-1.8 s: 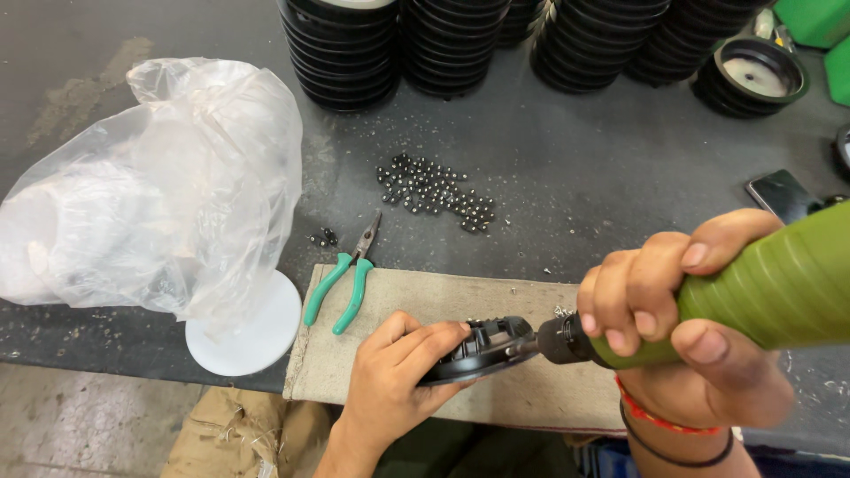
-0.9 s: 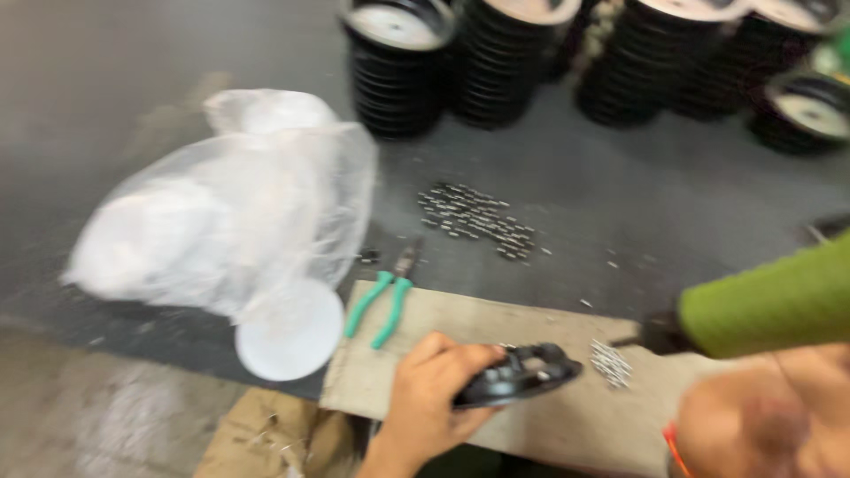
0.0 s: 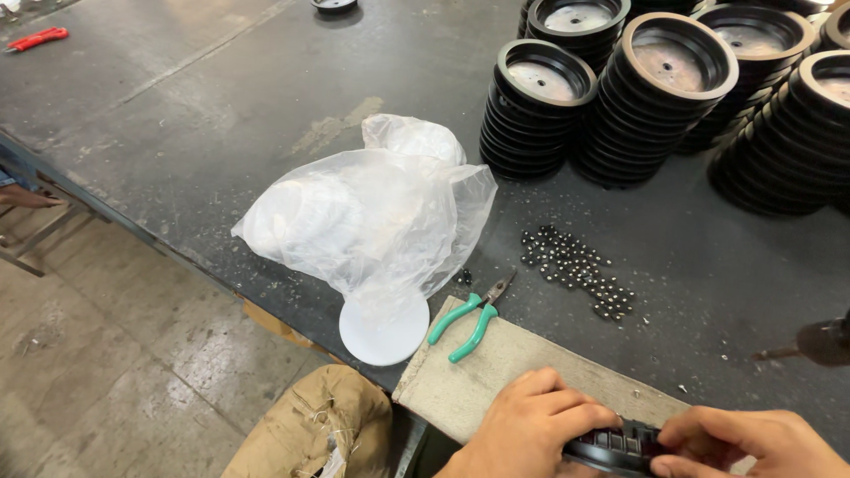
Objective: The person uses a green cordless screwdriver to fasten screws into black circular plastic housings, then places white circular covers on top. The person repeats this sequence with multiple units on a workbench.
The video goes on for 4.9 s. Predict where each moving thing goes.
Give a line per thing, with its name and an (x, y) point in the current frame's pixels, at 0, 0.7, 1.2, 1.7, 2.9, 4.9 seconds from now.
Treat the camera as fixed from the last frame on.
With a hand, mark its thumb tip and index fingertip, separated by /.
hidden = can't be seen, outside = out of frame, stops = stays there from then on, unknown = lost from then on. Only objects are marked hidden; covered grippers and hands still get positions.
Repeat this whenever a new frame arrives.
black circular plastic housing: (618, 449) (608, 437) (575, 411) (563, 370) (601, 460) (223, 181)
white circular cover: hidden hidden (579, 444) (520, 449) outside hidden
left hand: (594, 470)/(605, 427) (593, 468)/(599, 417) outside/(555, 386) (567, 388)/(548, 325) (475, 411)/(532, 418) (233, 205)/(241, 200)
right hand: (656, 465)/(664, 443) (680, 444)/(675, 431) (602, 465)/(659, 411) outside outside/(707, 477) unknown

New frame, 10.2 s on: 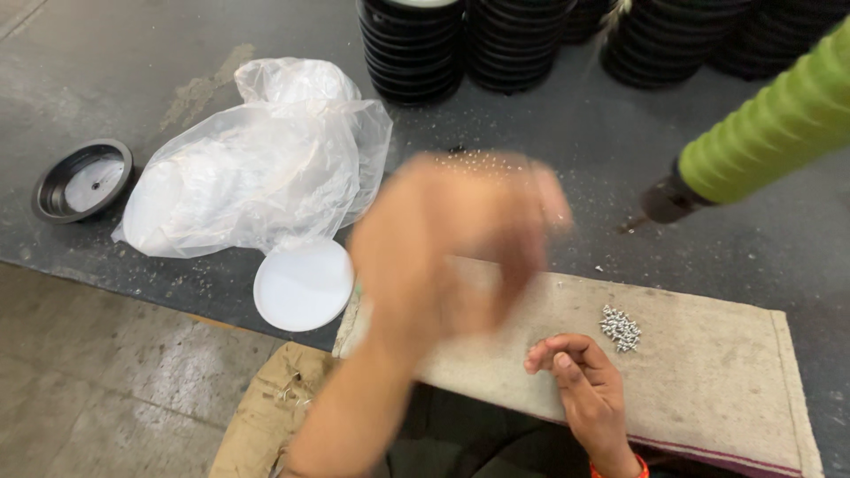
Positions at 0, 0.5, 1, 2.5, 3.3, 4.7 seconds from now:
green electric screwdriver: (770, 130) (770, 130) (770, 130) (812, 171) (723, 235) (708, 226)
black circular plastic housing: (412, 4) outside outside (520, 329) (514, 322) (510, 323)
left hand: (530, 217)/(540, 191) (416, 0)/outside outside (543, 394)/(514, 299) (561, 385)/(519, 309) (556, 385)/(512, 316)
right hand: (564, 358)/(549, 346) (562, 358)/(548, 346) (557, 359)/(544, 348) (638, 235)/(662, 186) (578, 266)/(604, 237) (579, 254)/(605, 237)

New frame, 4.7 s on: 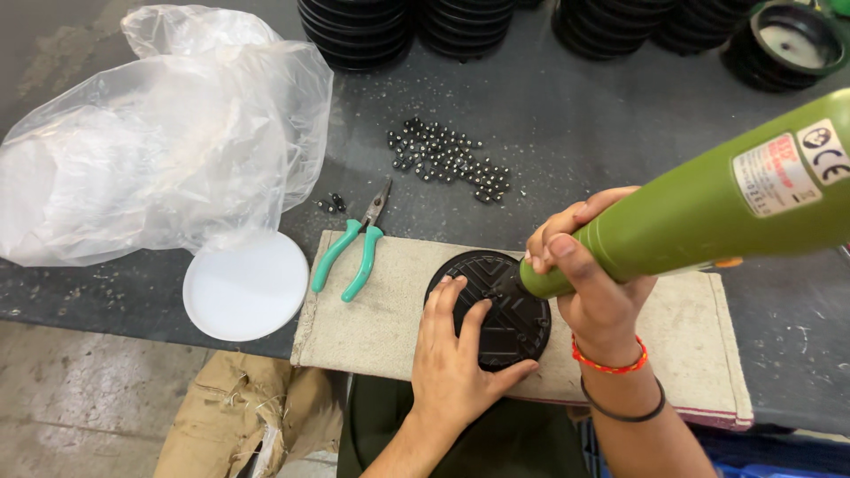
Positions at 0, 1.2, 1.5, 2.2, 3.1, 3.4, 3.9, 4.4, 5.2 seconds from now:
green electric screwdriver: (697, 206) (682, 221) stops
left hand: (530, 364)/(484, 300) (529, 365)/(487, 299) (529, 367)/(487, 300) (531, 366)/(495, 302) (533, 358)/(499, 299) (534, 349)/(504, 293) (527, 349)/(500, 296) (523, 347)/(496, 300) (498, 303)/(489, 284)
right hand: (561, 237)/(587, 218) (540, 243)/(569, 222) (538, 243)/(569, 219) (543, 243)/(567, 222) stops

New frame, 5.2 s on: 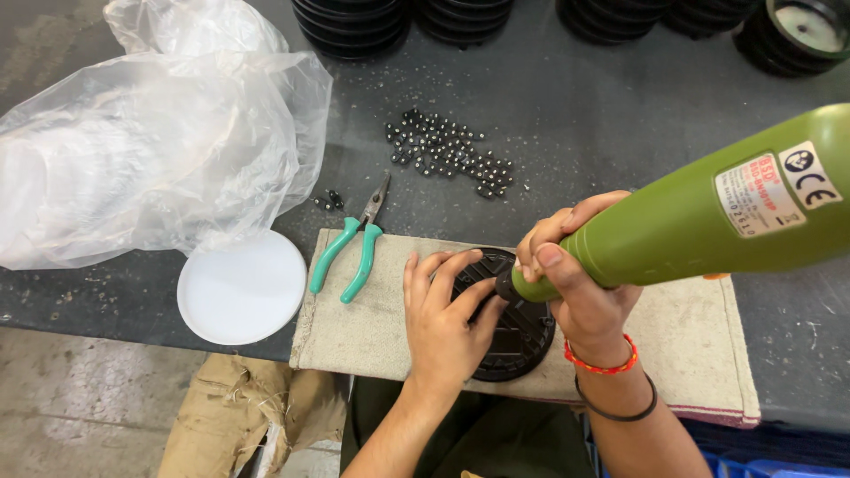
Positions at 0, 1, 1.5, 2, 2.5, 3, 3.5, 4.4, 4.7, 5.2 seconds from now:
green electric screwdriver: (691, 219) (692, 220) (736, 221) (719, 236) (713, 236) (709, 226) (710, 224) (707, 226) (707, 224) (758, 232)
left hand: (502, 301)/(492, 283) (499, 300)/(490, 283) (518, 315)/(492, 274) (517, 320)/(488, 274) (512, 299)/(504, 283) (514, 299)/(505, 284) (511, 300)/(499, 287) (515, 299)/(503, 287) (516, 300)/(502, 286) (506, 315)/(481, 271)
right hand: (547, 247)/(575, 228) (548, 245)/(578, 226) (619, 228)/(647, 214) (587, 247)/(611, 231) (569, 251)/(598, 233) (571, 244)/(596, 228) (573, 244)/(596, 230) (572, 246)/(595, 228) (572, 245)/(596, 229) (630, 251)/(652, 224)

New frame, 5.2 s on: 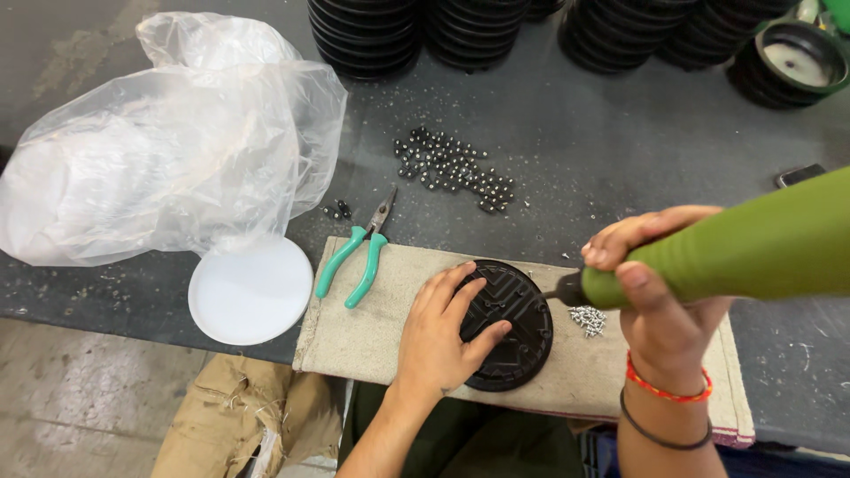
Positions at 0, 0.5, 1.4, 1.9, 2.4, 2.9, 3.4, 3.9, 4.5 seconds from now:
green electric screwdriver: (744, 250) (765, 158) stops
right hand: (622, 264)/(643, 239) (575, 272)/(561, 257) (603, 300)/(608, 284) (636, 297)/(639, 290) (635, 296)/(640, 289) (633, 296)/(637, 289) (630, 298)/(633, 289) (630, 298)/(633, 290) (630, 300)/(633, 297)

